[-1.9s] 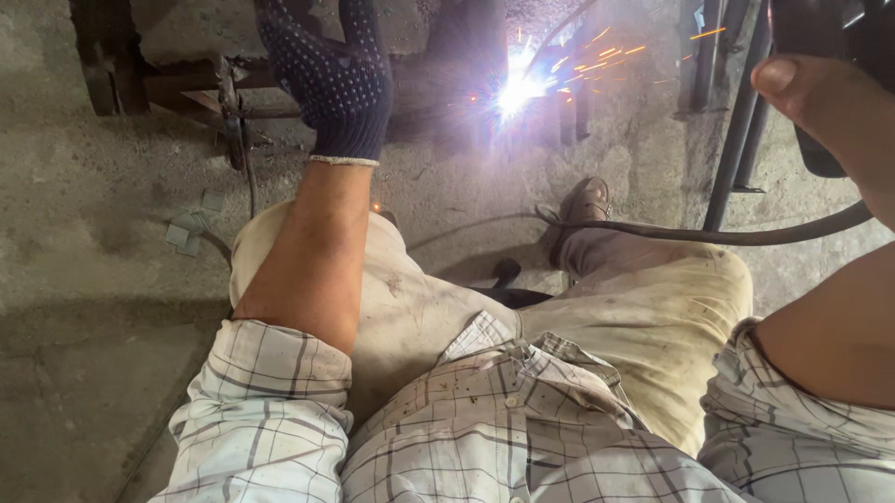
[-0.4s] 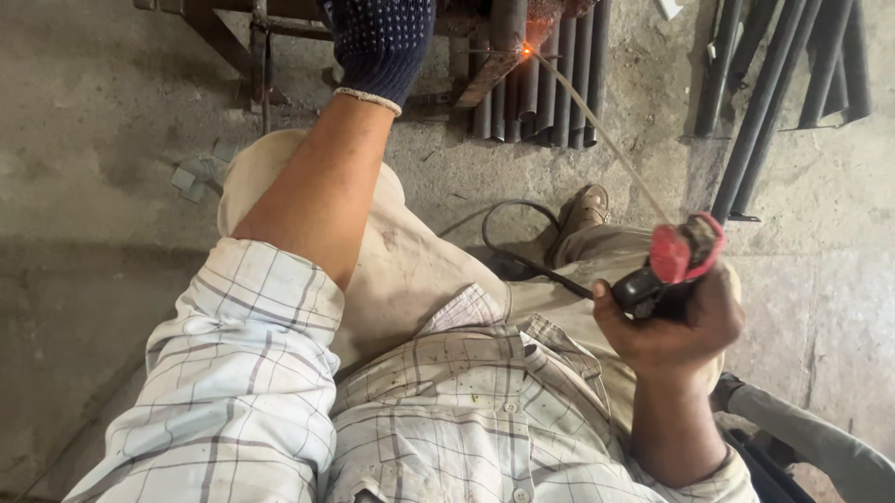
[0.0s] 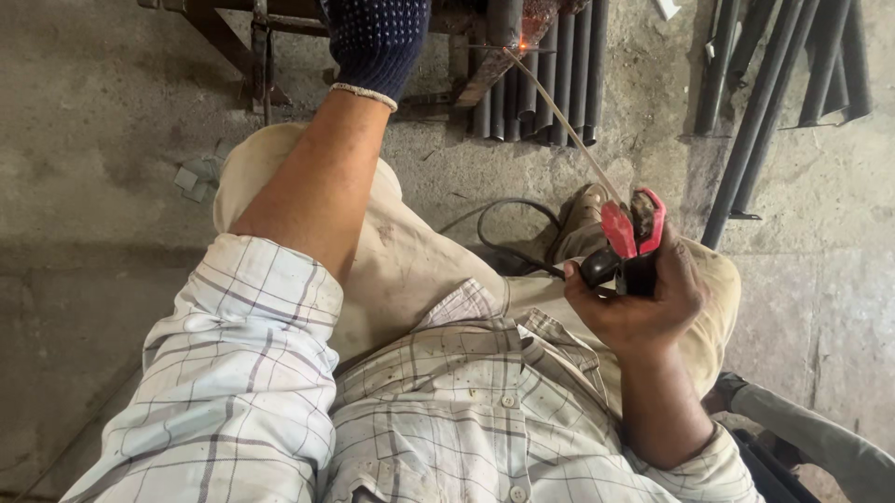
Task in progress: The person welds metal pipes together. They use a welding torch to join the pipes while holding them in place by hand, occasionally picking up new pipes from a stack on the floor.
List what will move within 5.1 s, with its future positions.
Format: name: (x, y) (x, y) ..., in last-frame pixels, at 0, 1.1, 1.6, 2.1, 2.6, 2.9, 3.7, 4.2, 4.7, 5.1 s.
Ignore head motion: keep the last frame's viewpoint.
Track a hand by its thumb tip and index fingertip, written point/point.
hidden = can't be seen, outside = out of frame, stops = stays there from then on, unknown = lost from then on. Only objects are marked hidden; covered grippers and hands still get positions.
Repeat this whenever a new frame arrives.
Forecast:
red and black welding electrode holder: (625, 245) (627, 229) (632, 226) (632, 225) (735, 211) (748, 192) (702, 233) (688, 265) (684, 265) (672, 271)
dark metal pipe with welded end plate: (503, 21) (503, 21) (503, 21) (503, 21) (503, 21) (503, 21) outside outside outside (786, 26)
left hand: outside/(391, 13) outside/(383, 7) outside unknown
right hand: (574, 260)/(629, 218) (574, 248)/(631, 198) (577, 244)/(635, 191) (576, 244)/(625, 196) (673, 219)/(723, 199) (786, 180)/(752, 172) (709, 216)/(698, 223) (697, 248)/(683, 255) (692, 249)/(679, 255) (680, 257)/(669, 260)

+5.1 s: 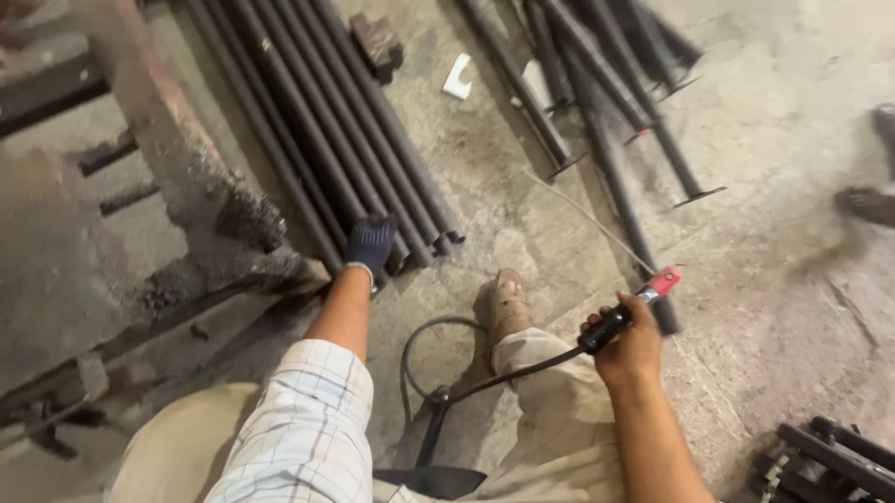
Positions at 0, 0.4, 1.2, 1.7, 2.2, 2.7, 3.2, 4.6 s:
red and black welding electrode holder: (629, 310) (639, 301) (618, 278) (584, 281) (570, 264) (565, 264) (559, 255) (531, 255)
plain dark metal pipe: hidden (349, 182) (351, 161) (293, 123) (222, 168) (251, 212) (240, 189) (192, 199)
left hand: (397, 214)/(393, 219) (389, 280)/(381, 288) (400, 230)/(390, 234) (365, 188)/(361, 185) (267, 230)/(275, 240) (328, 330)/(329, 331) (369, 326)/(336, 305) (330, 305)/(333, 299)
right hand: (625, 295)/(620, 298) (636, 289)/(629, 298) (621, 273)/(614, 270) (575, 273)/(574, 277) (551, 247)/(562, 250) (546, 246)/(555, 252) (538, 239)/(550, 244) (508, 244)/(521, 243)

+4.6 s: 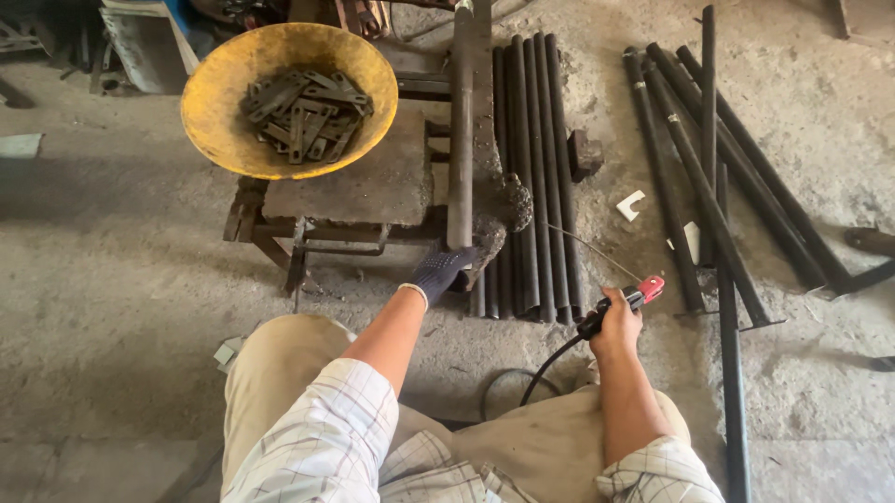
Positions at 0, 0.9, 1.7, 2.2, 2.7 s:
red and black welding electrode holder: (621, 307) (722, 361) hidden hidden hidden
plain dark metal pipe: (460, 140) (513, 111) stops
left hand: (473, 250)/(469, 255) (453, 204)/(453, 208) (468, 218)/(456, 210) (464, 205)/(459, 205) (465, 200)/(460, 198)
right hand: (608, 288)/(616, 297) (736, 340)/(725, 345) (814, 472)/(818, 490) unknown

